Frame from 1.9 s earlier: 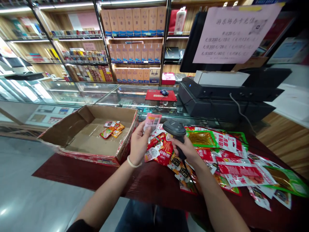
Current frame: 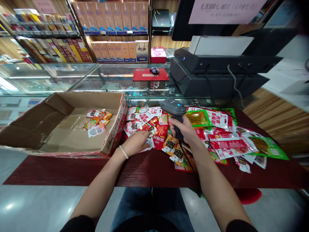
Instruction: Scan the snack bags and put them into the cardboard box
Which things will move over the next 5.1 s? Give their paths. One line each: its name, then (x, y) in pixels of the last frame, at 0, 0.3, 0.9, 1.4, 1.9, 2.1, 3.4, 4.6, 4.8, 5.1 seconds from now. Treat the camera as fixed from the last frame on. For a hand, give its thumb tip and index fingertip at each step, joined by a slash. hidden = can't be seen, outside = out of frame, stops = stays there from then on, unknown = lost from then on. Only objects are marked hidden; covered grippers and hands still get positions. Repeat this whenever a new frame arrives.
black handheld barcode scanner: (174, 110) (174, 111) (160, 121) (165, 115) (168, 113) (166, 113) (167, 112) (159, 121) (161, 118) (171, 111)
small white and pink snack packet: (149, 142) (148, 131) (135, 118) (136, 116) (87, 101) (99, 114) (107, 131) stops
small white and pink snack packet: hidden hidden hidden hidden (130, 129) (130, 129) (148, 129) (139, 114) (138, 113) (138, 107)
left hand: (149, 145)/(152, 135) (148, 127)/(145, 127) (137, 121)/(135, 118) (137, 119)/(134, 116) (86, 106)/(85, 95) (96, 114)/(98, 106) (151, 130)/(150, 127) (136, 115)/(135, 116) (136, 116)/(134, 117) (136, 111)/(132, 115)
right hand: (169, 119)/(173, 120) (168, 119)/(173, 121) (159, 131)/(160, 125) (162, 125)/(166, 125) (162, 122)/(167, 122) (162, 122)/(166, 123) (163, 120)/(167, 121) (159, 131)/(159, 124) (159, 128)/(161, 124) (166, 121)/(170, 125)

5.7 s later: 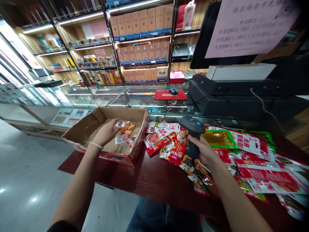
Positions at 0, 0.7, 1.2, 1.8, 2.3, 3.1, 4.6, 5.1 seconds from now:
black handheld barcode scanner: (193, 128) (213, 123) (208, 124) (205, 125) (207, 125) (198, 128) (194, 130) (200, 128)
small white and pink snack packet: (136, 126) (112, 131) (112, 131) (112, 131) (112, 131) (112, 131) hidden hidden
long white and red snack bag: (163, 133) (163, 133) (168, 130) (166, 130) (166, 127) (159, 125) (119, 129) (119, 129)
left hand: (122, 126)/(120, 122) (169, 135)/(171, 130) (164, 137)/(162, 137) (163, 136)/(163, 137) (158, 130)/(159, 129) (163, 130)/(160, 127) (118, 122)/(119, 116) (155, 125)/(158, 122)
right hand: (188, 136)/(187, 137) (210, 132)/(210, 138) (203, 133)/(206, 139) (200, 132)/(197, 132) (201, 132)/(203, 138) (194, 134)/(199, 138) (190, 139)/(193, 142) (194, 137)/(198, 140)

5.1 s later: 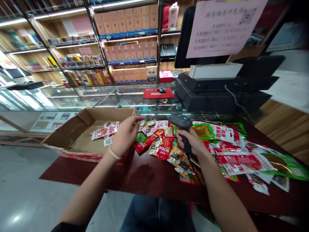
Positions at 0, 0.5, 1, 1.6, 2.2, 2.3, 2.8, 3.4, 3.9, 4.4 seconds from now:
black handheld barcode scanner: (182, 123) (186, 121) (183, 122) (179, 123) (170, 131) (171, 130) (181, 122) (177, 124) (185, 121) (194, 118)
small white and pink snack packet: (146, 131) (152, 132) (148, 131) (149, 127) (145, 126) (145, 126) (133, 113) hidden hidden hidden
left hand: (139, 123)/(143, 120) (153, 135)/(151, 129) (146, 128)/(147, 129) (149, 129)/(147, 126) (143, 126)/(142, 126) (143, 127)/(142, 126) (131, 115)/(131, 110) (104, 124)/(104, 116) (149, 120)/(153, 114) (162, 129)/(165, 125)
right hand: (177, 131)/(180, 134) (182, 128)/(185, 134) (178, 129)/(182, 135) (175, 131)/(180, 135) (169, 141)/(171, 139) (170, 140)/(174, 139) (176, 129)/(180, 133) (173, 132)/(177, 135) (180, 128)/(183, 132) (189, 125)/(191, 132)

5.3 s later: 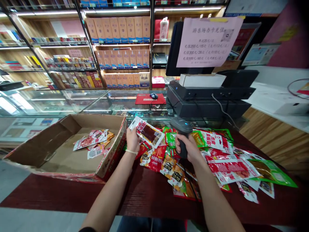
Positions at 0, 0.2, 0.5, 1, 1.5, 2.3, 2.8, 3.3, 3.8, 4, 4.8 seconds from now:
black handheld barcode scanner: (182, 128) (181, 127) (173, 131) (174, 131) (176, 131) (171, 133) (176, 130) (175, 130) (176, 130) (175, 130) (160, 142)
long white and red snack bag: (147, 132) (142, 122) (140, 127) (139, 128) (103, 111) (84, 137) stops
long red snack bag: (142, 150) (142, 150) (142, 150) (142, 150) (142, 150) (142, 150) (142, 150) (144, 142) (148, 147) (148, 144) (145, 138)
left hand: (137, 126)/(135, 125) (141, 125)/(136, 122) (138, 128)/(136, 128) (137, 128)/(135, 127) (96, 117)/(95, 116) (106, 129)/(109, 124) (148, 145)/(146, 142) (142, 150)/(145, 146) (141, 137)/(141, 137) (147, 142)/(142, 135) (142, 143)/(145, 136)
right hand: (177, 135)/(179, 142) (175, 134)/(178, 142) (171, 139)/(175, 140) (171, 139)/(175, 142) (171, 138)/(175, 145) (167, 140)/(171, 145) (172, 138)/(175, 143) (171, 137)/(174, 142) (171, 137)/(174, 141) (171, 137)/(174, 142) (161, 154)/(160, 142)

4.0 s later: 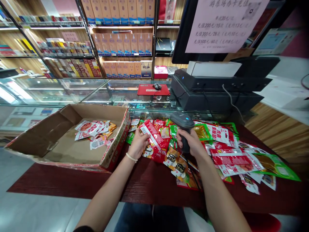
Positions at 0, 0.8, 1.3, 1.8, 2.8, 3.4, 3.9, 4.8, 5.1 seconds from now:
black handheld barcode scanner: (182, 122) (166, 135) (174, 126) (176, 125) (198, 119) (246, 120) (225, 117) (174, 127) (178, 125)
long red snack bag: (153, 137) (149, 130) (147, 127) (113, 105) (89, 129) stops
green-edged clear snack bag: (196, 132) (196, 132) (196, 132) (196, 132) (196, 132) (198, 132) (160, 123) (148, 122) (151, 115)
left hand: (151, 134)/(146, 127) (146, 135)/(148, 128) (147, 133)/(146, 124) (105, 116)/(109, 102) (159, 132)/(162, 125) (193, 142)/(195, 128) (155, 124)/(155, 122) (148, 128)/(147, 123) (150, 125)/(149, 119)
right hand: (178, 130)/(180, 134) (167, 146)/(165, 135) (170, 135)/(173, 134) (169, 133)/(172, 137) (192, 125)/(194, 129) (236, 123)/(236, 132) (216, 123)/(216, 127) (170, 137)/(174, 138) (174, 134)/(177, 136)

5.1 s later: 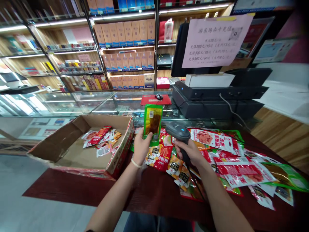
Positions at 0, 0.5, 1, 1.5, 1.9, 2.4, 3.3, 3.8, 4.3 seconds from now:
black handheld barcode scanner: (178, 133) (176, 132) (181, 132) (213, 124) (231, 125) (225, 124) (169, 137) (173, 134) (178, 132)
green-edged clear snack bag: (153, 124) (111, 125) (111, 140) stops
small orange snack packet: hidden hidden hidden (180, 141) (189, 141) (174, 143) (148, 129) (149, 129) (127, 110)
left hand: (151, 133)/(151, 127) (110, 130)/(109, 121) (123, 128)/(125, 122) (176, 142)/(178, 138) (197, 152)/(195, 138) (175, 154)/(177, 151) (150, 136)/(149, 134) (151, 136)/(149, 133) (117, 122)/(117, 117)
right hand: (174, 141)/(177, 143) (172, 141)/(176, 144) (177, 140)/(179, 143) (206, 131)/(208, 135) (223, 130)/(223, 136) (216, 130)/(217, 136) (166, 146)/(169, 145) (170, 142)/(174, 145) (173, 141)/(177, 144)

